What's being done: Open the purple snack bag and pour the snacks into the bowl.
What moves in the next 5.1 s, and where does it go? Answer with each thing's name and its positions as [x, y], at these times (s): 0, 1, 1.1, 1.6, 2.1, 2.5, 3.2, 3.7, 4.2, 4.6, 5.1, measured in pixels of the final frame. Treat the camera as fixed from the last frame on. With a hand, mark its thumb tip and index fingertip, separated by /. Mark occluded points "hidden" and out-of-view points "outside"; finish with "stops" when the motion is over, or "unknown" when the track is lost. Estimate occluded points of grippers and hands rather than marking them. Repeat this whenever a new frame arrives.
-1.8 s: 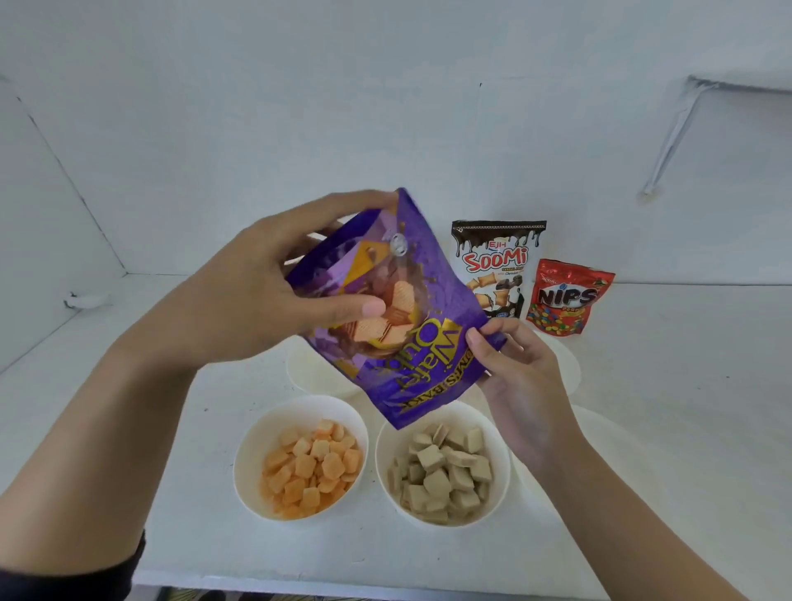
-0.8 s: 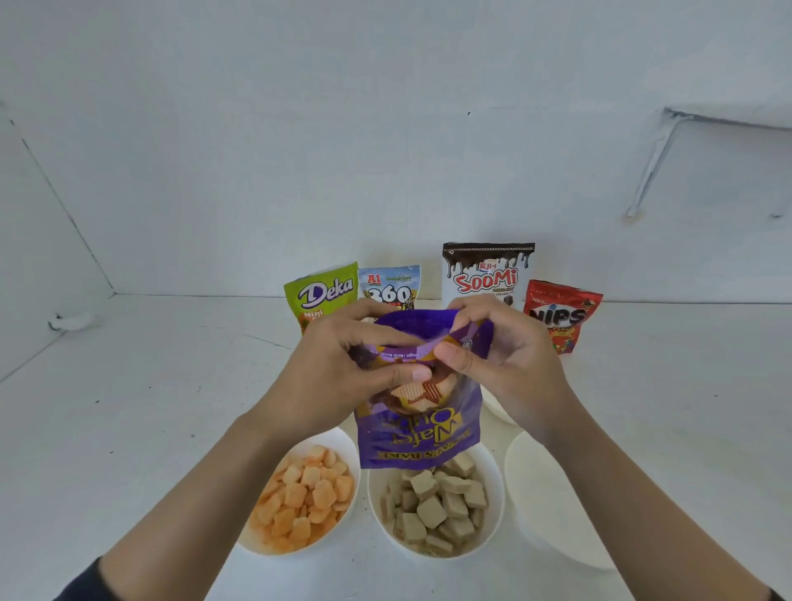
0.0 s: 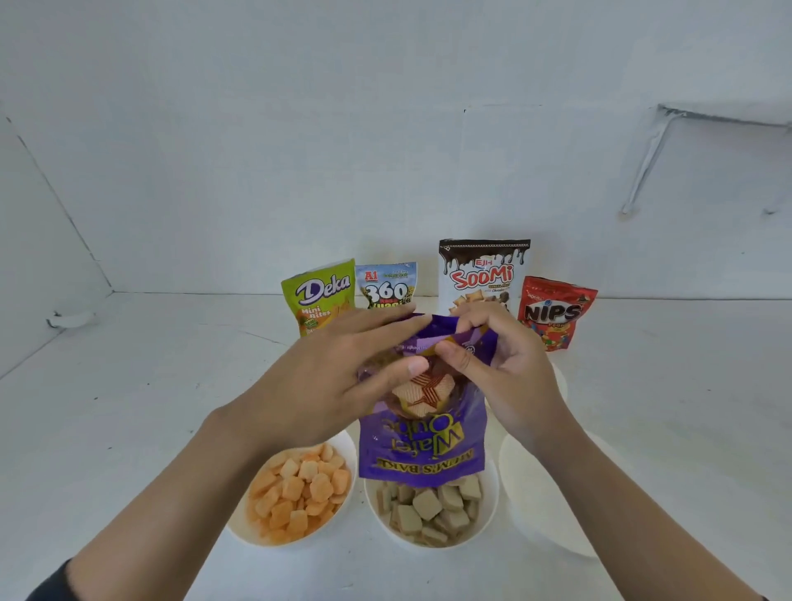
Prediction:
purple Wafer Qube snack bag: [422, 400] [415, 374] [415, 378] [357, 351] [292, 352] [137, 453] outside outside outside outside outside
left hand: [419, 356]/[429, 308] [392, 337]/[396, 310] [383, 334]/[380, 308] [291, 328]/[278, 312] [214, 374]/[187, 370] [89, 553]/outside outside outside outside outside outside
right hand: [441, 339]/[454, 335] [441, 340]/[470, 288] [427, 368]/[473, 287] [423, 390]/[431, 364] [347, 374]/[354, 328] [226, 392]/[225, 361] outside outside outside outside outside

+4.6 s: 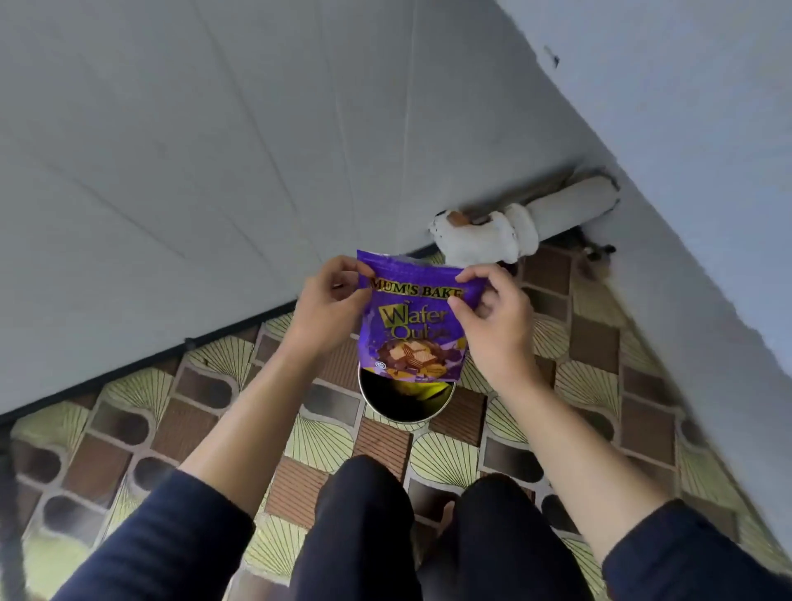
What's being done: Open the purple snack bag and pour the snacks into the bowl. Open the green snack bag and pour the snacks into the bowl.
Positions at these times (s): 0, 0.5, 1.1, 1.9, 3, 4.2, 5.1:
purple Wafer Qube snack bag: [415, 318] [417, 371] [441, 424] hidden hidden hidden hidden
left hand: [361, 292]/[369, 281] [385, 350]/[392, 344] [396, 266]/[414, 257] unknown
right hand: [455, 302]/[460, 282] [442, 359]/[444, 347] [490, 289]/[485, 269] unknown

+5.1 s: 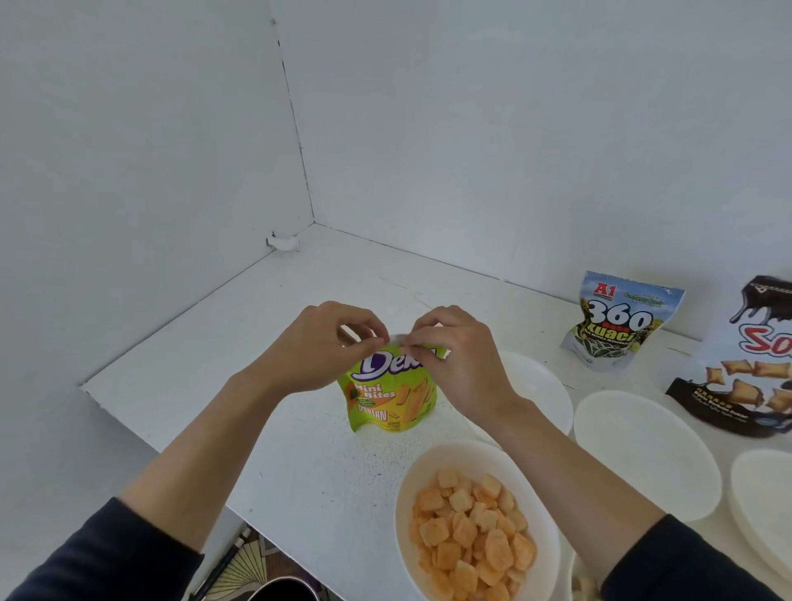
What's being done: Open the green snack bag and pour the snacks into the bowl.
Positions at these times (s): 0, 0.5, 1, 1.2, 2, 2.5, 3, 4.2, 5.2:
left hand: [384, 338]/[387, 343] [388, 345]/[387, 348] [387, 346]/[385, 348] [388, 349]/[387, 350] [376, 350]/[392, 350] [384, 357]/[393, 355] [377, 346]/[394, 359] [383, 344]/[392, 352] [387, 313]/[381, 297]
right hand: [407, 347]/[403, 342] [409, 351]/[410, 351] [411, 349]/[409, 350] [408, 354]/[407, 353] [410, 349]/[413, 349] [394, 365]/[395, 368] [396, 364]/[401, 364] [399, 368]/[403, 351] [404, 336]/[405, 333]

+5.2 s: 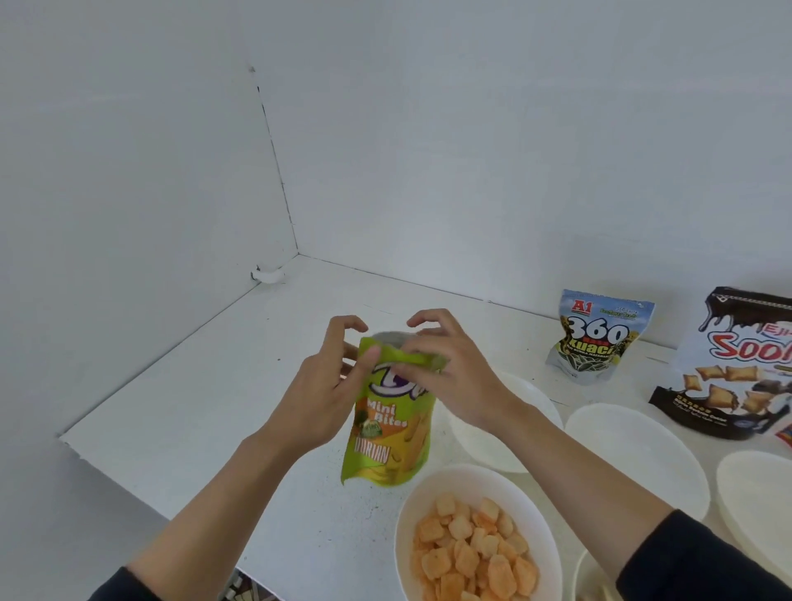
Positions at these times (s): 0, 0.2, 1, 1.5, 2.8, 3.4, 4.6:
green Deka snack bag: [392, 413] [413, 358] [458, 351] [451, 350] [467, 320] [473, 329] [475, 340]
left hand: [376, 343]/[369, 328] [400, 371]/[390, 318] [419, 350]/[410, 326] [418, 327]/[412, 297] [464, 296]/[462, 273] [468, 303]/[472, 279] [470, 299]/[478, 282]
right hand: [393, 365]/[395, 362] [435, 314]/[440, 313] [508, 316]/[523, 298] [495, 336]/[497, 326] [514, 318]/[514, 328] [519, 322]/[519, 338] [512, 343]/[516, 362]

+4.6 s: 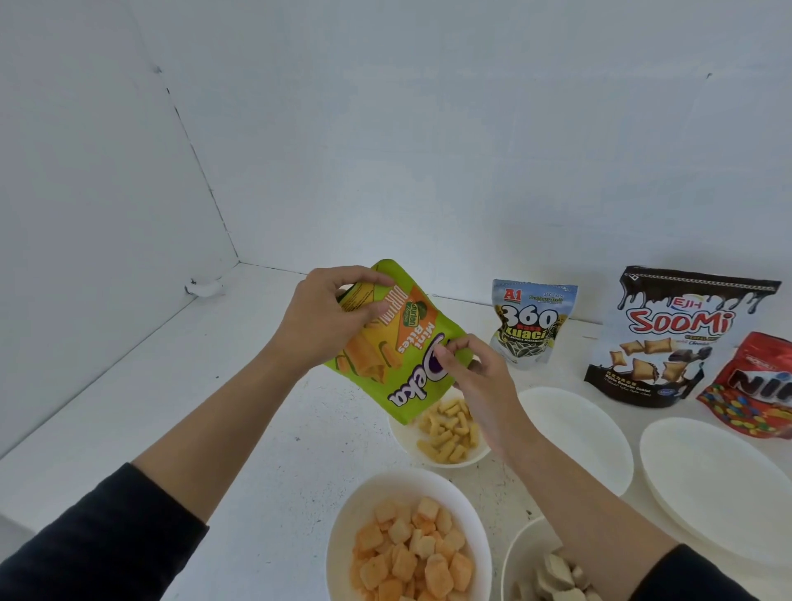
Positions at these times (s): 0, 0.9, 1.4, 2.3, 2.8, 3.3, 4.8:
green Deka snack bag: [396, 342] [420, 339] [435, 326] [446, 304] [438, 315] [403, 306] outside
left hand: [386, 301]/[393, 284] [405, 320]/[411, 285] [431, 303]/[441, 265] [429, 265]/[427, 246] [413, 272]/[408, 254] [349, 317]/[324, 280] outside
right hand: [432, 342]/[442, 359] [460, 340]/[470, 336] [443, 331]/[458, 322] [445, 294]/[466, 295] [434, 351]/[448, 344] [453, 336]/[457, 328] outside

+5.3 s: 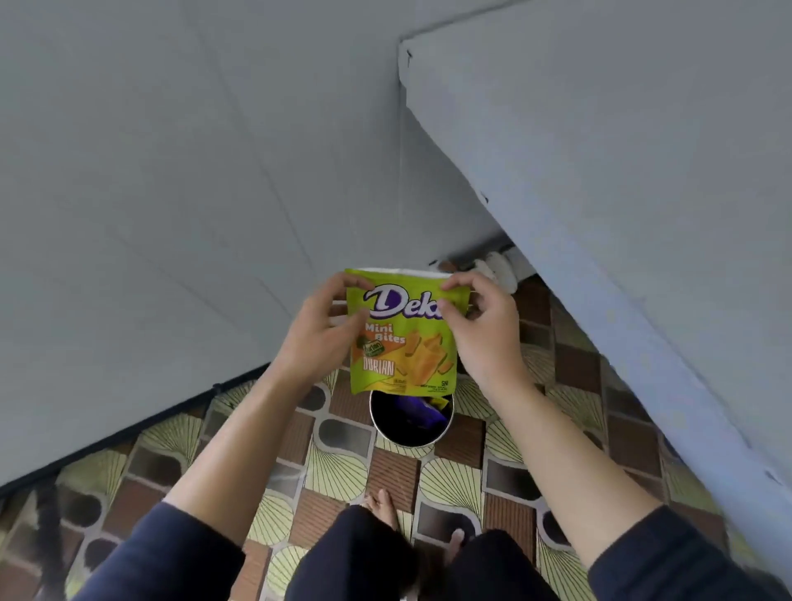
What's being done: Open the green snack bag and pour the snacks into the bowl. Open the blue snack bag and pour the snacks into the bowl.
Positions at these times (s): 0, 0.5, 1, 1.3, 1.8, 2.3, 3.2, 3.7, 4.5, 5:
green Deka snack bag: [405, 332] [405, 386] [414, 415] [414, 415] [414, 415] hidden hidden hidden hidden hidden
left hand: [361, 307]/[371, 291] [388, 365]/[394, 358] [387, 344]/[392, 340] [388, 272]/[397, 267] outside unknown
right hand: [439, 302]/[441, 290] [421, 375]/[421, 369] [421, 356]/[422, 346] [422, 279]/[423, 259] outside unknown

